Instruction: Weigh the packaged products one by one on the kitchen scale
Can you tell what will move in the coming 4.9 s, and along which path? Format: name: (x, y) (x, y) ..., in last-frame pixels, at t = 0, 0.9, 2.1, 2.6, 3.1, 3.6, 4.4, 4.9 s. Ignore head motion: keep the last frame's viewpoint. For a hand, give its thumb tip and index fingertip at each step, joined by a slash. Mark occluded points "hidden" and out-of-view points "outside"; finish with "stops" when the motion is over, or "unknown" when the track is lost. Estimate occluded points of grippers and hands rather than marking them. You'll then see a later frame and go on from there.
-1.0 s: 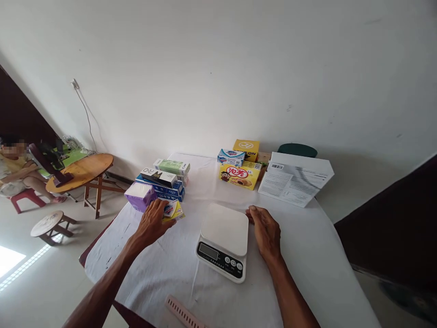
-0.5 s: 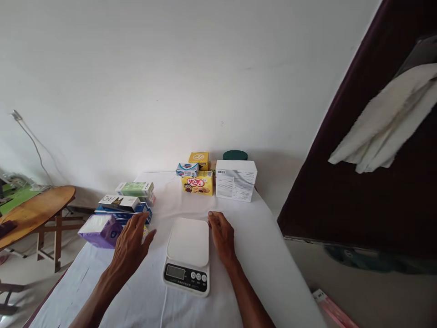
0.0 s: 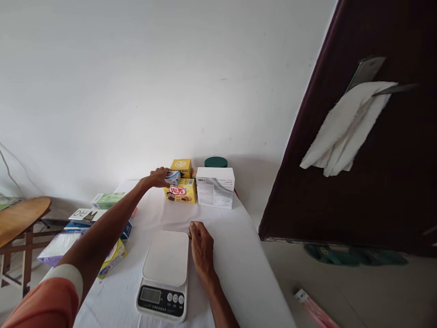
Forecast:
blue and white soap box: (173, 178) (164, 259) hidden hidden hidden hidden (107, 249) (107, 249)
long yellow snack box: (180, 191) (180, 191) (180, 191) (180, 191) (180, 191) (177, 193) (159, 252) (162, 251)
left hand: (173, 181)/(171, 172) (163, 285)/(161, 246) (123, 246)/(126, 226) (183, 177)/(183, 160) (185, 179)/(177, 161) (174, 194)/(165, 189) (146, 269)/(143, 240) (148, 255)/(152, 238)

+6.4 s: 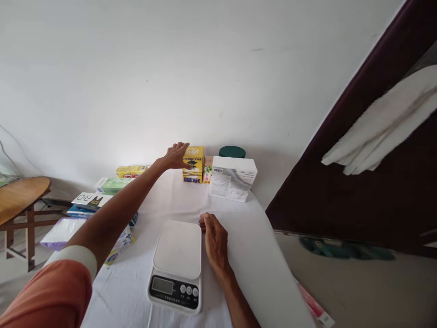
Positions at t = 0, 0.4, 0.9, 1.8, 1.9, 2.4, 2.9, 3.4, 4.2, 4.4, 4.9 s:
yellow box with round logo: (193, 164) (194, 164) (175, 177) (173, 240) (175, 240) (56, 302) (33, 298) (43, 285) stops
large white box: (232, 179) (232, 179) (232, 179) (232, 179) (232, 179) (232, 179) (232, 179) (232, 179) (233, 178) (232, 178) (186, 210)
left hand: (189, 170)/(189, 147) (196, 171)/(194, 152) (173, 184)/(169, 162) (172, 256)/(177, 187) (174, 260)/(183, 197) outside/(80, 241) (33, 306)/(37, 251) (82, 255)/(79, 207) (232, 186)/(230, 159) (230, 185)/(224, 163) (179, 225)/(169, 195)

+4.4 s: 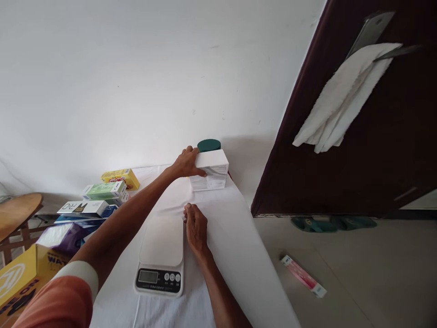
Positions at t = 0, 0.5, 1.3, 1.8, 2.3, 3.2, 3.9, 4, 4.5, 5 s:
large white box: (209, 169) (163, 202) (155, 222) (87, 280) (88, 278) (61, 279) stops
small orange carton: (191, 166) (191, 166) (191, 166) (191, 166) (191, 166) (191, 166) (193, 165) (192, 167) (170, 177) (160, 229)
left hand: (205, 176)/(199, 156) (152, 216)/(142, 191) (146, 235)/(142, 199) (72, 289)/(61, 255) (73, 286)/(62, 251) (167, 290)/(148, 232) (193, 172)/(193, 154) (193, 173)/(190, 157) (169, 189)/(157, 168) (156, 251)/(145, 218)
right hand: (189, 204)/(184, 215) (187, 208)/(186, 214) (187, 208)/(185, 212) (186, 208)/(184, 213) (185, 208)/(183, 215) (196, 203)/(192, 210) (203, 200)/(195, 208) (203, 200)/(195, 207) (200, 202)/(194, 210) (198, 204)/(193, 210)

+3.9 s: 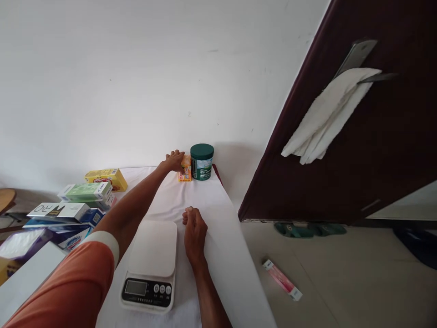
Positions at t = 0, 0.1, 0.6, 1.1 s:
small orange carton: (185, 169) (184, 170) (158, 184) (139, 245)
left hand: (184, 176)/(185, 158) (184, 177)/(182, 160) (158, 195)/(146, 172) (139, 263)/(129, 226)

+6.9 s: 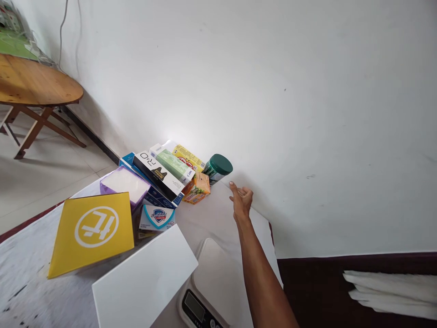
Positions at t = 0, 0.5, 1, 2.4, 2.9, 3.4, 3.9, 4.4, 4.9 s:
large white box: (145, 282) (145, 282) (145, 282) (145, 282) (145, 282) (138, 287) outside (244, 302) (255, 310)
green lidded jar: (217, 169) (221, 171) (253, 261) (242, 192) (239, 187) stops
right hand: (230, 181)/(243, 183) (216, 166)/(235, 168) (255, 266)/(283, 245) (237, 186)/(262, 190) (233, 185)/(265, 185) (153, 326)/(161, 226) outside/(246, 306) (268, 327)/(286, 297) outside/(247, 288)

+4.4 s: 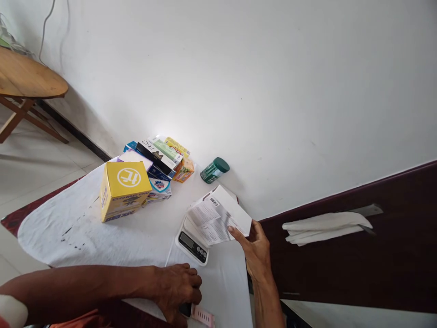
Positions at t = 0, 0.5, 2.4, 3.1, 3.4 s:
yellow box with round logo: (125, 190) (125, 190) (125, 190) (128, 200) (187, 202)
large white box: (218, 217) (224, 215) (233, 175) stops
left hand: outside/(190, 306) (184, 318)/(189, 294) unknown
right hand: (230, 227)/(241, 217) (218, 233)/(221, 217) (183, 184)/(192, 167) (125, 220)/(144, 171) (192, 216)/(214, 181)

